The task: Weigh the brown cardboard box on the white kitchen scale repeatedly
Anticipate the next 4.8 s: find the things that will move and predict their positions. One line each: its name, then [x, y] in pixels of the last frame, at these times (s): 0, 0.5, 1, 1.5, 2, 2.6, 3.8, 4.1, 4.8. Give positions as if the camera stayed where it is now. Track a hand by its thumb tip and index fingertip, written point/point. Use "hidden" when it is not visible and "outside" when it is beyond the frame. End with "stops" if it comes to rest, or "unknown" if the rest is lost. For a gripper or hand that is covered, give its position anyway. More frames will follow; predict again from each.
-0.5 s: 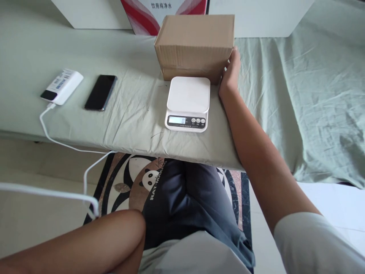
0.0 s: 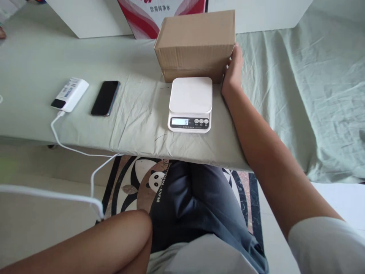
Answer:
brown cardboard box: [196, 46] [196, 46] [196, 46] [193, 47] [190, 44] [195, 68] [195, 73] [195, 73] [196, 67]

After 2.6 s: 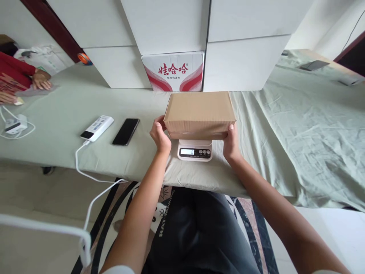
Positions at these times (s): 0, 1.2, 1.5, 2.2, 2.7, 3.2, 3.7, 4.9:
brown cardboard box: [200, 116] [198, 115] [198, 115] [199, 114] [200, 94] [198, 100] stops
left hand: [154, 121]/[165, 116] [136, 120]/[141, 111] [138, 119]/[145, 108] [149, 119]/[168, 115] unknown
right hand: [232, 123]/[225, 109] [258, 118]/[249, 110] [256, 118]/[243, 109] [240, 125]/[225, 111] [234, 92]/[218, 87] [230, 99]/[221, 94] [233, 100]/[229, 96] [228, 97]/[217, 93]

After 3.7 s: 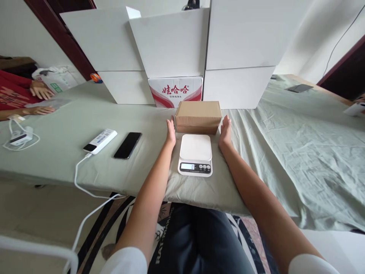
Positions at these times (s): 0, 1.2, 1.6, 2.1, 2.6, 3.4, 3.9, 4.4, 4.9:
brown cardboard box: [198, 117] [198, 117] [199, 117] [198, 125] [198, 131] stops
left hand: [165, 120]/[172, 114] [168, 118]/[176, 114] [170, 115]/[181, 116] [162, 139]/[171, 139] [157, 138]/[167, 132] [143, 133]/[159, 124] [143, 132]/[164, 127] [144, 132]/[163, 131] [152, 129]/[163, 131]
right hand: [229, 119]/[225, 114] [225, 117]/[215, 112] [223, 118]/[218, 110] [227, 140]/[224, 123] [226, 142]/[222, 128] [250, 135]/[238, 127] [250, 134]/[239, 132] [246, 134]/[236, 132] [237, 131]/[229, 133]

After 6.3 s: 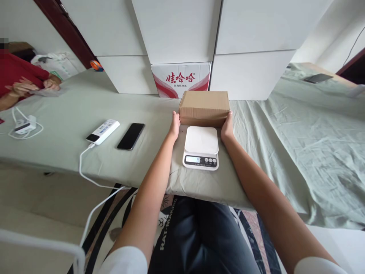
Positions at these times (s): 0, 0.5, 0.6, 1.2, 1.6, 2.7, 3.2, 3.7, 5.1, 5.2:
brown cardboard box: [203, 109] [203, 109] [203, 109] [203, 109] [206, 108] [209, 124] [208, 124] [208, 125] [205, 124] [205, 124]

